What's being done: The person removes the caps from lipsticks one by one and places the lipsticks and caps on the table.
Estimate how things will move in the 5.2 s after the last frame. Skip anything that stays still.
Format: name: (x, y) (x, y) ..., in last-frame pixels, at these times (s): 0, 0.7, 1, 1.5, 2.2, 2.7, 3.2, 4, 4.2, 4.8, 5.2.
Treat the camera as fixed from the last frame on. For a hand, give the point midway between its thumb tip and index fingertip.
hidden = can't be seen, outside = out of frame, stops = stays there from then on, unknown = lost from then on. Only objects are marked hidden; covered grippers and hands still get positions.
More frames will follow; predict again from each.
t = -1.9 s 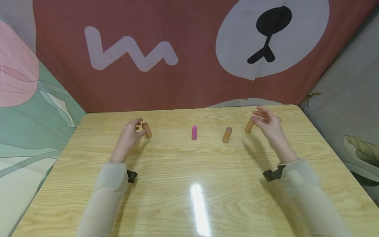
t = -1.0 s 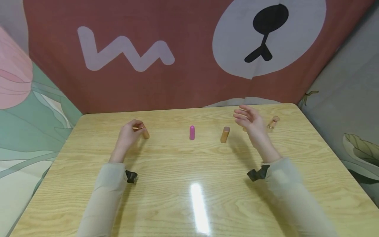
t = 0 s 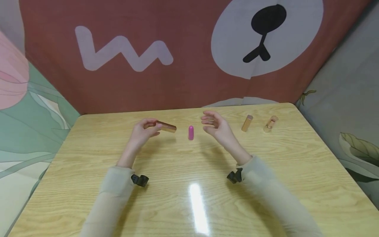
round gold lipstick: (171, 128) (186, 133) (187, 135) (188, 134) (190, 136) (192, 131) (195, 125) (204, 123) (210, 121) (224, 119) (233, 119)
round gold lipstick cap: (161, 124) (173, 129) (175, 130) (177, 128) (176, 125) (172, 123) (169, 124) (155, 126) (153, 128) (147, 133) (146, 136)
left hand: (160, 123) (174, 128) (177, 129) (178, 128) (175, 124) (172, 121) (171, 121) (158, 126) (155, 127) (148, 130) (148, 133)
right hand: (205, 120) (183, 132) (183, 135) (184, 135) (190, 139) (192, 133) (196, 128) (206, 122) (211, 121) (225, 118) (234, 119)

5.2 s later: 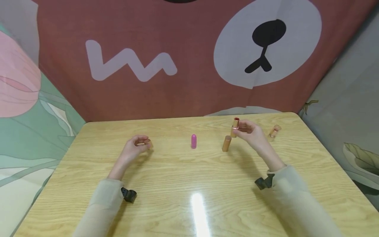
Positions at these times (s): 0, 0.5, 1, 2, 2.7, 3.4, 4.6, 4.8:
round gold lipstick: (235, 128) (245, 129) (248, 134) (243, 144) stops
left hand: (151, 141) (150, 144) (150, 145) (151, 146) (152, 146) (151, 144) (189, 135) (193, 136)
right hand: (236, 128) (246, 129) (249, 133) (246, 143) stops

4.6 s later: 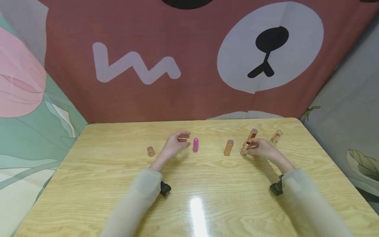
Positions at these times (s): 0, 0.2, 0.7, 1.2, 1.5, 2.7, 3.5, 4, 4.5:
pink lipstick: (195, 147) (195, 147) (196, 148) (195, 148) (195, 144) (195, 141) stops
pink lipstick cap: (196, 141) (196, 141) (196, 140) (193, 140) (189, 137) (185, 133) stops
left hand: (191, 138) (195, 139) (199, 141) (196, 140) (193, 137) (187, 131) stops
right hand: (246, 148) (246, 148) (247, 148) (252, 142) (252, 132) (203, 136) (195, 138) stops

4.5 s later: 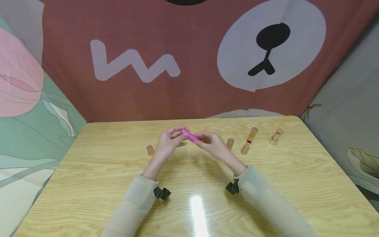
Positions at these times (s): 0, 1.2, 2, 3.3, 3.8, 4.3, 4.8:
pink lipstick: (194, 139) (202, 137) (209, 132) (217, 129) (219, 126) (224, 126) (234, 126)
pink lipstick cap: (185, 132) (181, 131) (168, 134) (137, 143) (137, 148) (138, 150) (140, 150)
left hand: (188, 131) (182, 128) (169, 131) (137, 139) (138, 144) (140, 146) (142, 147)
right hand: (195, 140) (204, 138) (210, 133) (218, 129) (220, 126) (224, 125) (234, 126)

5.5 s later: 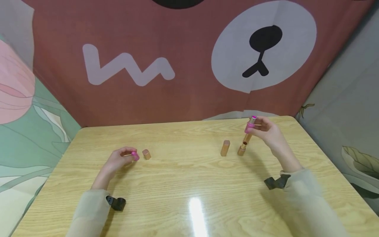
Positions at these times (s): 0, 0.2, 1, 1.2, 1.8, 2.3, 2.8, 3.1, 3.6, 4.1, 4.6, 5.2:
pink lipstick: (250, 124) (258, 125) (288, 129) (292, 132) (291, 141) (287, 146) stops
left hand: (138, 154) (139, 154) (138, 154) (138, 154) (139, 154) (139, 153) (138, 153) (133, 147) (152, 132) (196, 136) (218, 142) (230, 143)
right hand: (250, 125) (258, 125) (288, 129) (291, 131) (290, 139) (285, 148) (284, 148) (285, 146) (284, 149) (285, 148) (284, 149) (286, 143)

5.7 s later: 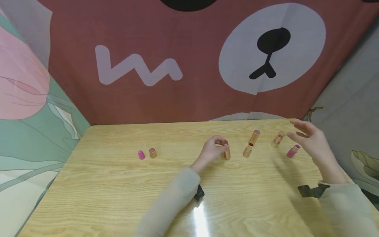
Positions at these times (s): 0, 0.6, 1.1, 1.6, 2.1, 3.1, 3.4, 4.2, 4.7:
square gold lipstick: (227, 155) (222, 152) (212, 150) (210, 149) (211, 149) (216, 146) (218, 145) stops
square gold lipstick cap: (226, 146) (215, 143) (205, 141) (204, 142) (205, 142) (190, 137) (185, 139) (176, 146) (174, 149)
left hand: (229, 144) (216, 140) (205, 138) (205, 140) (206, 140) (193, 134) (190, 138) (181, 146) (179, 148)
right hand: (290, 125) (240, 137) (216, 146) (211, 148) (212, 150) (218, 147) stops

